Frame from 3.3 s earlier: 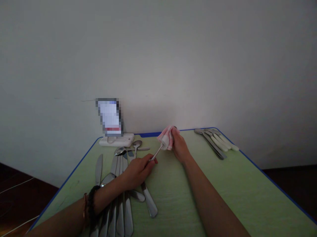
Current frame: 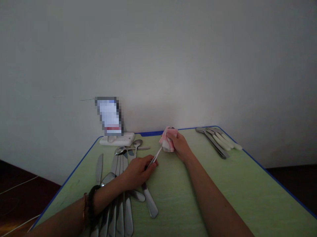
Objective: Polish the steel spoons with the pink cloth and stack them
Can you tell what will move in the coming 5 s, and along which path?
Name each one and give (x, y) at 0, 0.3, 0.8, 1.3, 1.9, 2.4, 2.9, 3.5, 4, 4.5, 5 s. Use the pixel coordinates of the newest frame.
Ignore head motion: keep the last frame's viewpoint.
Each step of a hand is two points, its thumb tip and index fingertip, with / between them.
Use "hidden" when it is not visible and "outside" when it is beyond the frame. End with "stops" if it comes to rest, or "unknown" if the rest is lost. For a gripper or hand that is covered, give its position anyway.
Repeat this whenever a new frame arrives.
pink and white cloth: (168, 140) (168, 139) (168, 140) (168, 139) (174, 135) (173, 135) (173, 135) (160, 142) (171, 135) (167, 134) (168, 135)
left hand: (156, 163)/(156, 167) (156, 162)/(156, 167) (154, 162)/(157, 167) (150, 166)/(157, 167) (157, 164)/(155, 171) (156, 165)/(157, 165) (157, 171)/(155, 170) (155, 168)/(154, 169) (158, 165)/(161, 162) (157, 165)/(158, 166) (155, 161)/(148, 171)
right hand: (167, 133)/(166, 134) (170, 128)/(166, 133) (167, 133)/(166, 135) (168, 131)/(166, 134) (177, 125)/(172, 128) (173, 127)/(171, 129) (173, 126)/(169, 129) (158, 134)/(161, 144) (181, 123)/(170, 127) (171, 128)/(168, 131) (172, 126)/(166, 128)

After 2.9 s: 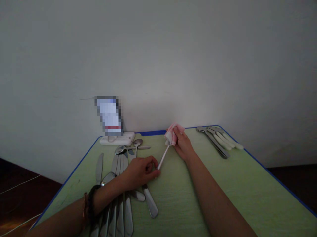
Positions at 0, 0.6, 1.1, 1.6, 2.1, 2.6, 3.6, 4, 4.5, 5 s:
long-handled steel spoon: (167, 149) (157, 152) (163, 148) (162, 147) (160, 145) (160, 147) (163, 143) stops
pink and white cloth: (173, 135) (160, 142) (171, 135) (167, 133) (169, 135) (168, 136) (172, 134) stops
left hand: (158, 170)/(155, 169) (156, 168)/(155, 169) (158, 165)/(161, 162) (157, 164)/(158, 166) (155, 161)/(149, 171) stops
right hand: (173, 126)/(170, 128) (158, 133)/(161, 143) (181, 122)/(170, 127) (171, 128)/(168, 130) (172, 125)/(167, 128) (167, 129)/(165, 132) (177, 123)/(170, 125) (180, 121)/(170, 125) (173, 124)/(170, 128) (182, 121)/(172, 129)

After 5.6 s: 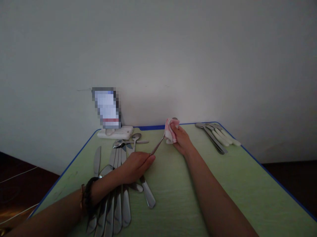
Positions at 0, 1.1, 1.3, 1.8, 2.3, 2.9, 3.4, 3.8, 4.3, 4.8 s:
pink and white cloth: (171, 130) (172, 130) (169, 132) (166, 130) (174, 132) (165, 135) (174, 134) (172, 134) (168, 134) (174, 131)
left hand: (155, 156)/(146, 166) (154, 156)/(158, 155) (154, 155)/(158, 155) (154, 155)/(157, 154) (155, 155)/(158, 155) (155, 154)/(157, 156) (154, 154)/(158, 155) (155, 155)/(158, 157) (155, 156)/(157, 160) (156, 156)/(156, 162)
right hand: (171, 122)/(169, 127) (176, 117)/(169, 126) (170, 120)/(167, 125) (170, 121)/(165, 123) (181, 118)/(172, 123) (171, 124)/(162, 133) (174, 122)/(170, 127) (171, 123)/(167, 127) (169, 125)/(166, 129) (178, 120)/(174, 125)

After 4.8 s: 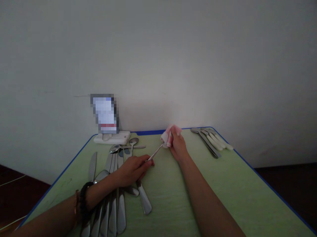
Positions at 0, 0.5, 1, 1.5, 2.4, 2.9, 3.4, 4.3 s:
right hand: (173, 125)/(169, 130) (169, 126)/(165, 133) (167, 128)/(164, 133) (167, 129)/(164, 133) (166, 129)/(165, 135) (166, 129)/(164, 134) (165, 131)/(165, 133) (164, 132)/(163, 133)

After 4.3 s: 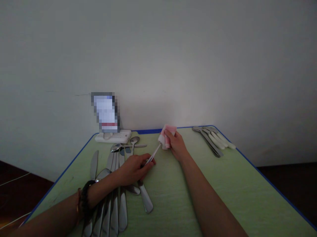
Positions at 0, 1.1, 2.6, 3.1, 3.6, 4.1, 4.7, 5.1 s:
long-handled steel spoon: (159, 146) (164, 144) (163, 142) (162, 137) (158, 132) (162, 138) (159, 133) (160, 138)
pink and white cloth: (166, 136) (174, 133) (167, 136) (162, 140) (155, 149) (162, 139) (157, 148) (161, 142)
left hand: (154, 162)/(154, 166) (154, 162)/(150, 170) (154, 162)/(147, 171) (152, 157)/(150, 165) (151, 155)/(146, 165) (152, 157)/(149, 167) (151, 155)/(145, 167) (152, 160)/(150, 169)
right hand: (165, 130)/(165, 131) (176, 123)/(172, 126) (170, 125)/(162, 130) (161, 132)/(157, 137) (149, 147)/(150, 147) (161, 131)/(159, 136) (151, 146)/(152, 144) (157, 135)/(157, 138)

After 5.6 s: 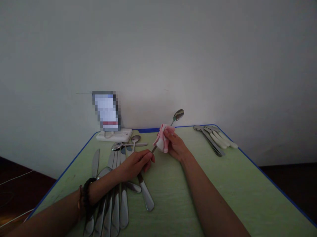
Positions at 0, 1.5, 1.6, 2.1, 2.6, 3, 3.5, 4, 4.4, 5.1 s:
long-handled steel spoon: (164, 134) (160, 134) (160, 135) (160, 136) (159, 138) (160, 139) (160, 141) (161, 141) (156, 144) (155, 143)
pink and white cloth: (163, 138) (158, 145) (158, 144) (158, 143) (159, 142) (160, 142) (161, 141) (163, 138) (159, 141) (158, 142)
left hand: (152, 153)/(153, 163) (153, 156)/(147, 166) (153, 157)/(147, 166) (154, 159)/(146, 168) (154, 162)/(145, 170) (154, 163)/(145, 169) (154, 168)/(143, 172) (154, 167)/(147, 171) (154, 162)/(147, 167) (154, 162)/(143, 169)
right hand: (164, 130)/(161, 133) (155, 137)/(154, 142) (156, 135)/(155, 141) (157, 134)/(155, 140) (157, 132)/(154, 139) (158, 130)/(155, 138) (160, 128)/(156, 136) (163, 125)/(159, 132) (157, 131)/(154, 138) (155, 132)/(157, 143)

